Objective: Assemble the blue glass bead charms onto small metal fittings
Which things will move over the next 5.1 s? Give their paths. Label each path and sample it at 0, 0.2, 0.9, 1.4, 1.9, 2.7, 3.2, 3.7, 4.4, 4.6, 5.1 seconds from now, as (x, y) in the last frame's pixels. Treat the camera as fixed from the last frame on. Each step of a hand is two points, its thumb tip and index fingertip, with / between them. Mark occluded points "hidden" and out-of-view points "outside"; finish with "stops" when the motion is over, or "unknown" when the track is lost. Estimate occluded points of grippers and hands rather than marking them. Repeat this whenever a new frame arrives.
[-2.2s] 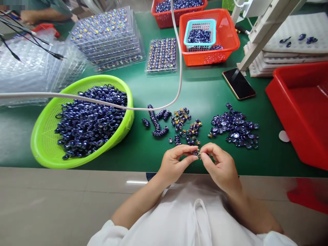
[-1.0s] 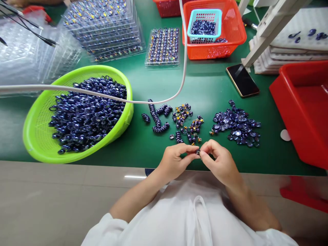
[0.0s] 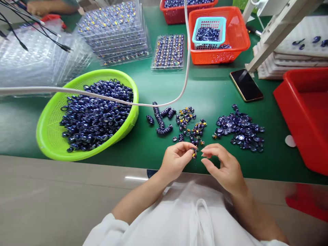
blue bead charm with ring fitting: (195, 153) (196, 155) (200, 153) (202, 152) (201, 154) (200, 160) (201, 160) (202, 160) (204, 158) (204, 158) (211, 162)
left hand: (197, 151)/(196, 151) (199, 153)/(199, 152) (204, 155)/(205, 153) (202, 155)/(205, 149) (203, 156)/(204, 153) (203, 156)/(203, 155) (201, 156)/(203, 153) (201, 158)/(206, 154) (201, 157)/(207, 152) (201, 157)/(208, 153) (207, 160)/(213, 157)
right hand: (204, 158)/(203, 154) (203, 160)/(199, 157) (203, 161)/(199, 162) (206, 152)/(207, 157) (203, 154)/(205, 156) (206, 164)/(203, 163) (207, 161)/(205, 161) (208, 159)/(205, 158) (207, 155)/(205, 154) (206, 155)/(205, 156) (216, 155)/(213, 157)

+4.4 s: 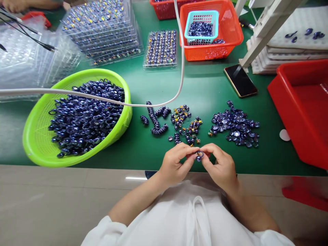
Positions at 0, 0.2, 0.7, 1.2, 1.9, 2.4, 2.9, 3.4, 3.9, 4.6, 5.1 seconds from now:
blue bead charm with ring fitting: (199, 156) (199, 157) (206, 160) (195, 145) (193, 147) (194, 151) (197, 150) (197, 149) (198, 151) (198, 155) (199, 151)
left hand: (196, 156)/(202, 150) (197, 156)/(203, 152) (202, 159)/(208, 156) (198, 147)/(198, 143) (195, 147)/(194, 143) (195, 148)/(194, 143) (194, 151)/(197, 143) (193, 151)/(199, 144) (194, 154)/(202, 146) (194, 155)/(204, 149) (197, 152)/(199, 151)
right hand: (202, 153)/(200, 153) (202, 154)/(200, 155) (212, 153)/(209, 155) (225, 140)/(223, 139) (201, 151)/(197, 147) (200, 151)/(200, 149) (199, 149)/(198, 146) (200, 152)/(198, 149) (200, 151)/(199, 148) (198, 152)/(195, 149) (203, 153)/(200, 148)

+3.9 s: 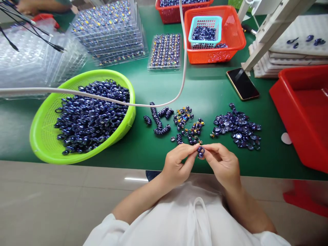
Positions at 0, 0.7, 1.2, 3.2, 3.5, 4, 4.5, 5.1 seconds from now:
blue and gold bead charm: hidden hidden (200, 143) (200, 143) (200, 145) (201, 151) (202, 158) (200, 157)
left hand: (197, 154)/(205, 147) (197, 155)/(207, 150) (200, 152)/(201, 152) (108, 120)/(76, 102) (168, 137)/(166, 126) (201, 155)/(204, 155) (201, 157)/(200, 155) (198, 153)/(196, 152)
right hand: (203, 152)/(201, 149) (201, 153)/(198, 150) (205, 154)/(203, 149) (208, 146)/(205, 142) (196, 144)/(193, 144) (207, 153)/(206, 150) (206, 162)/(203, 150) (201, 160)/(202, 156)

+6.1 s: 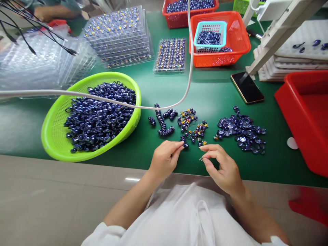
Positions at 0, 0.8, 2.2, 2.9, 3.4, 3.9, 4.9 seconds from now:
blue and gold bead charm: (201, 159) (208, 160) (201, 152) (201, 156) (202, 154) (201, 156) (204, 160)
left hand: (182, 148)/(186, 145) (204, 159)/(204, 152) (201, 155)/(203, 150) (199, 155)/(200, 152) (201, 156)/(206, 151) stops
right hand: (206, 160)/(204, 161) (212, 161)/(211, 160) (203, 152)/(204, 154) (206, 160)/(204, 156) (207, 157)/(206, 158) (204, 155)/(208, 157) (209, 163)/(207, 158)

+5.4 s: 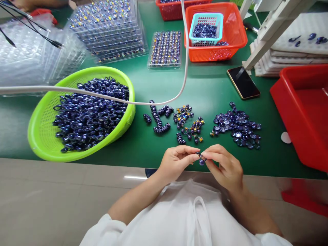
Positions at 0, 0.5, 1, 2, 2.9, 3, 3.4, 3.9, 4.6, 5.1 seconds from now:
blue and gold bead charm: (201, 161) (201, 159) (200, 159) (202, 159) (198, 149) (200, 151) (198, 151) (197, 152) (202, 152) (201, 157)
dark blue ring fitting: (199, 155) (200, 155) (199, 155) (202, 156) (200, 146) (202, 149) (201, 149) (199, 149) (200, 149) (201, 154)
blue domed bead cap: hidden hidden hidden hidden (216, 145) (210, 149) (205, 146) (201, 148) hidden hidden
left hand: (201, 157)/(200, 153) (199, 156)/(201, 153) (199, 157)/(200, 154) (200, 156)/(201, 155) (202, 148)/(201, 145) (204, 151)/(203, 147) (202, 151)/(199, 148) (200, 150)/(197, 144) (200, 154)/(200, 148) (199, 156)/(201, 151)
right hand: (206, 160)/(203, 157) (206, 158)/(201, 155) (206, 158)/(199, 156) (205, 154)/(202, 157) (221, 147)/(218, 148) (215, 151)/(213, 153) (207, 148)/(206, 145) (203, 152)/(202, 149) (202, 150)/(201, 147) (202, 154)/(200, 150)

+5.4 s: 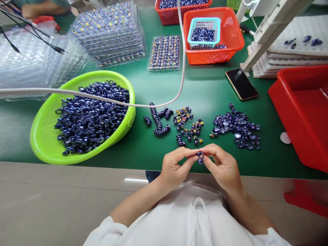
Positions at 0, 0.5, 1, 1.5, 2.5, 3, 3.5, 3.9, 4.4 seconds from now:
blue and gold bead charm: (200, 159) (202, 160) (202, 156) (201, 161) (200, 165) (188, 159) hidden hidden hidden
blue and gold bead charm: hidden hidden hidden hidden (201, 141) (201, 141) (201, 141) (197, 139) (202, 148)
left hand: (198, 157)/(202, 154) (198, 158)/(202, 156) (198, 155)/(199, 148) (202, 155)/(201, 157) (208, 173)/(207, 161) (195, 169)/(193, 149) (103, 120)/(88, 104) (174, 142)/(176, 133) (194, 151)/(202, 145)
right hand: (201, 158)/(199, 153) (201, 158)/(200, 156) (205, 154)/(201, 149) (203, 157)/(202, 152) (201, 168)/(197, 168) (190, 162)/(182, 156) (208, 144)/(204, 138) (199, 141)/(196, 139) (206, 148)/(201, 145)

